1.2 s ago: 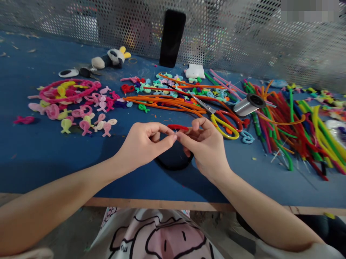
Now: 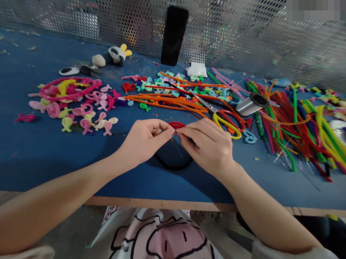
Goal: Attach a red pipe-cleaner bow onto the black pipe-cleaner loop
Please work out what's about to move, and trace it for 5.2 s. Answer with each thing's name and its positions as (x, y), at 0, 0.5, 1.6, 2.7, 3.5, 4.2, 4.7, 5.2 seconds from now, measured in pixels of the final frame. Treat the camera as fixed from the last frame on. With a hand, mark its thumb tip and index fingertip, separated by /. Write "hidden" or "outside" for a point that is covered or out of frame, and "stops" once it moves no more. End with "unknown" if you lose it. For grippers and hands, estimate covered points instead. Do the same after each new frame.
red pipe-cleaner bow: (176, 126) (176, 128) (177, 127) (175, 132) (177, 140) (177, 143) (180, 140) (178, 138)
black pipe-cleaner loop: (174, 150) (174, 150) (174, 150) (175, 150) (175, 150) (176, 151) (179, 160) (180, 160)
left hand: (176, 130)/(172, 136) (176, 132)/(173, 138) (176, 141)/(179, 133) (174, 134)/(175, 135) (174, 136)/(172, 139) (175, 137)/(172, 142) (178, 135)/(178, 139) (169, 133)/(180, 121)
right hand: (182, 134)/(176, 134) (181, 137)/(178, 139) (185, 133)/(182, 138) (182, 134)/(180, 137) (184, 123)/(183, 129) (189, 124)/(188, 128) (191, 122)/(190, 126) (193, 121)/(191, 125)

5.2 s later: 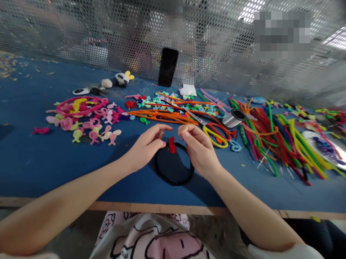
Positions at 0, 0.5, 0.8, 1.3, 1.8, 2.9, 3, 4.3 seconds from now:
red pipe-cleaner bow: (172, 145) (177, 145) (175, 135) (173, 132) (178, 140) (176, 135) stops
black pipe-cleaner loop: (174, 164) (175, 165) (170, 158) (162, 160) (158, 161) (159, 153) (159, 153) (158, 161)
left hand: (165, 142)/(174, 132) (180, 150)/(180, 148) (174, 137)/(174, 140) (172, 139)/(174, 132) (174, 140)/(172, 152) (170, 137)/(174, 131) (170, 137)/(175, 132) (173, 137)/(174, 140)
right hand: (183, 132)/(182, 135) (191, 128)/(191, 132) (191, 128)/(191, 131) (188, 128)/(189, 131) (188, 129)/(187, 133) (188, 128)/(189, 132) (188, 128)/(188, 133) (180, 133)/(178, 129)

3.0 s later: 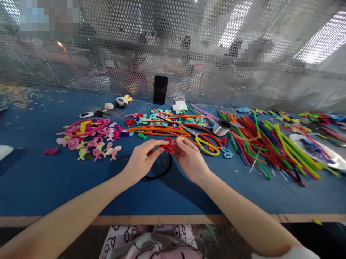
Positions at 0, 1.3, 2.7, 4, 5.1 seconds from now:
red pipe-cleaner bow: (169, 146) (168, 147) (169, 146) (159, 143) (148, 138)
black pipe-cleaner loop: (155, 163) (154, 172) (153, 169) (154, 168) (148, 162)
scissors with yellow and red handles: (197, 137) (197, 137) (197, 137) (198, 137) (196, 147)
left hand: (164, 148)/(168, 144) (166, 148)/(168, 152) (167, 149)/(165, 139) (160, 139)/(160, 135) (152, 136)/(153, 135)
right hand: (177, 140)/(179, 143) (172, 144)/(170, 141) (172, 144)/(172, 141) (200, 141)/(202, 137) (187, 154)/(200, 154)

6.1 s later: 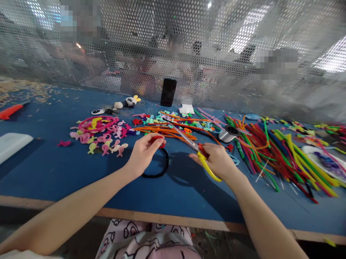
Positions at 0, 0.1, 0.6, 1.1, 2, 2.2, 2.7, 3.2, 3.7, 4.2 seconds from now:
red pipe-cleaner bow: (158, 141) (158, 140) (159, 136) (163, 135) (166, 142) (168, 142) (168, 142) (178, 146) (174, 141) (177, 139)
black pipe-cleaner loop: (153, 162) (153, 162) (159, 162) (159, 162) (165, 162) (169, 161) (164, 165) (168, 172) (159, 163) (163, 168)
scissors with yellow and red handles: (198, 150) (200, 143) stops
left hand: (162, 139)/(163, 138) (161, 137)/(163, 135) (161, 140)/(162, 129) (164, 142)/(162, 128) (159, 143)/(161, 136) (167, 146)/(167, 144) (170, 146)/(169, 147) (172, 148)/(173, 156) (170, 147)/(170, 148) (173, 152)/(173, 154)
right hand: (190, 154)/(206, 159) (193, 147)/(208, 155) (203, 148)/(207, 149) (162, 150)/(160, 149) (170, 148)/(166, 152) (171, 148)/(167, 152) (170, 147)/(172, 142) (180, 142)/(175, 145) (174, 145)/(172, 142) (176, 143)/(177, 142)

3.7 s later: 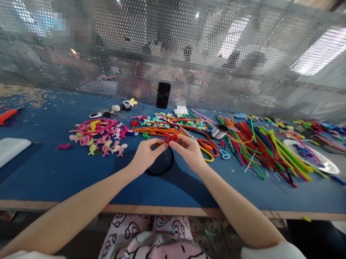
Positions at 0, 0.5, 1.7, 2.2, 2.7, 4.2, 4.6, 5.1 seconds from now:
red pipe-cleaner bow: (171, 139) (174, 136) (172, 139) (179, 126) (173, 126) (167, 137) stops
black pipe-cleaner loop: (158, 160) (162, 164) (163, 165) (169, 150) (167, 152) (161, 162) (161, 161) (164, 158)
left hand: (168, 144)/(167, 146) (170, 149)/(170, 151) (164, 142)/(167, 139) (148, 134)/(147, 130) (158, 134)/(158, 128) (167, 143)/(168, 144) (167, 143)/(166, 144) (161, 144)/(164, 131)
right hand: (171, 142)/(169, 139) (173, 140)/(174, 139) (174, 139)/(172, 139) (180, 121)/(176, 123) (175, 120)/(170, 123) (168, 127)/(166, 133) (168, 128)/(166, 134) (170, 126)/(167, 131)

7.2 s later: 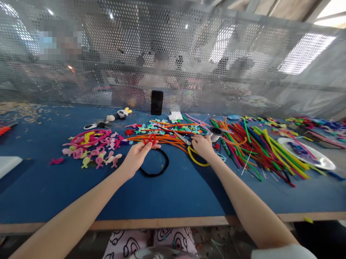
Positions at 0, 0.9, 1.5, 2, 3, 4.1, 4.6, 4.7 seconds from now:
red pipe-cleaner bow: (150, 140) (147, 138) (141, 136) (131, 140) (141, 144) stops
black pipe-cleaner loop: (154, 163) (151, 160) (148, 158) (142, 157) (147, 153) (153, 149) stops
left hand: (152, 142)/(158, 143) (151, 139)/(155, 141) (146, 137)/(147, 138) (138, 138)/(133, 132) (157, 157)/(157, 158) (161, 157)/(154, 156) (158, 155)/(154, 151) (159, 156)/(154, 152)
right hand: (194, 140)/(190, 139) (238, 105)/(238, 96) (252, 38)/(265, 27) (166, 154)/(162, 153) (167, 157)/(166, 159) (168, 155)/(167, 154) (174, 149)/(176, 147) (175, 149)/(177, 145)

